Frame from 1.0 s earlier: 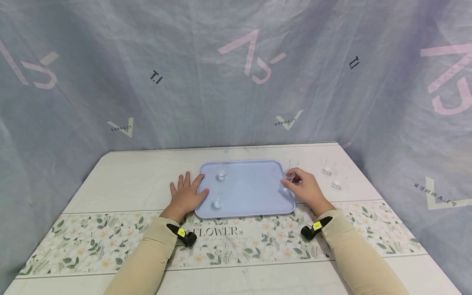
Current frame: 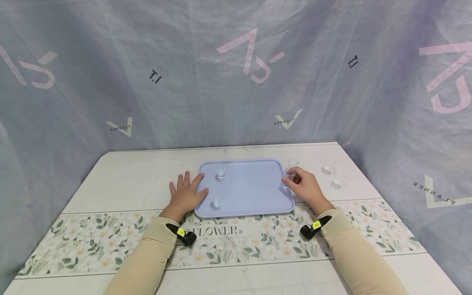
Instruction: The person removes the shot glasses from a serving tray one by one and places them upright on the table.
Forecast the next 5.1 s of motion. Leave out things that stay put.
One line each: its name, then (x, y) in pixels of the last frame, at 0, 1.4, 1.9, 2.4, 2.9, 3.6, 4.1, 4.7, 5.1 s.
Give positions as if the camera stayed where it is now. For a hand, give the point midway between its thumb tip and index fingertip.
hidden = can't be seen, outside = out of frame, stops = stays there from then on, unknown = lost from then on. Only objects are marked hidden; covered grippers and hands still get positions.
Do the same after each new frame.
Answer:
clear shot glass: (288, 183) (290, 182) (293, 181) (296, 182) stops
right hand: (286, 177) (288, 178) (290, 177) (294, 178) (296, 179) (281, 168) (247, 178) (241, 180) (245, 184)

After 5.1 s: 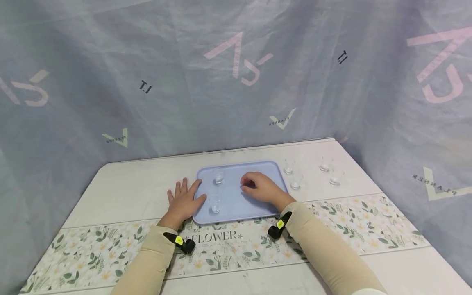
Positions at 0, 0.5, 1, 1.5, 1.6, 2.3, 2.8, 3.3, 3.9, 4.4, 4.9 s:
clear shot glass: (218, 177) (218, 177) (218, 177) (218, 177) (218, 177) (219, 179) (247, 188) (297, 197) (336, 191) (347, 193) (346, 195)
right hand: (242, 187) (249, 182) (248, 178) (228, 178) (224, 176) (217, 175) (244, 184) (293, 196) (335, 188) (346, 191) (344, 191)

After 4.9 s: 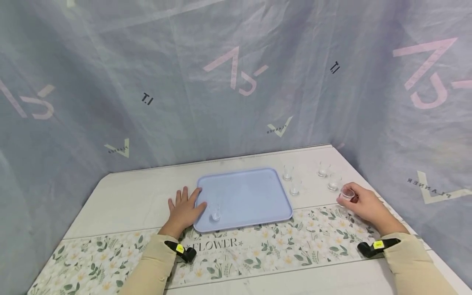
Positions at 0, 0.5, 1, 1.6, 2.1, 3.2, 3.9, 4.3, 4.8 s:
clear shot glass: (215, 213) (215, 213) (215, 213) (215, 213) (215, 213) (215, 211) (254, 198) (293, 198) (310, 205)
right hand: (342, 196) (334, 183) (287, 188) (273, 195) (261, 188) (210, 209) (250, 196) (290, 194) (306, 201)

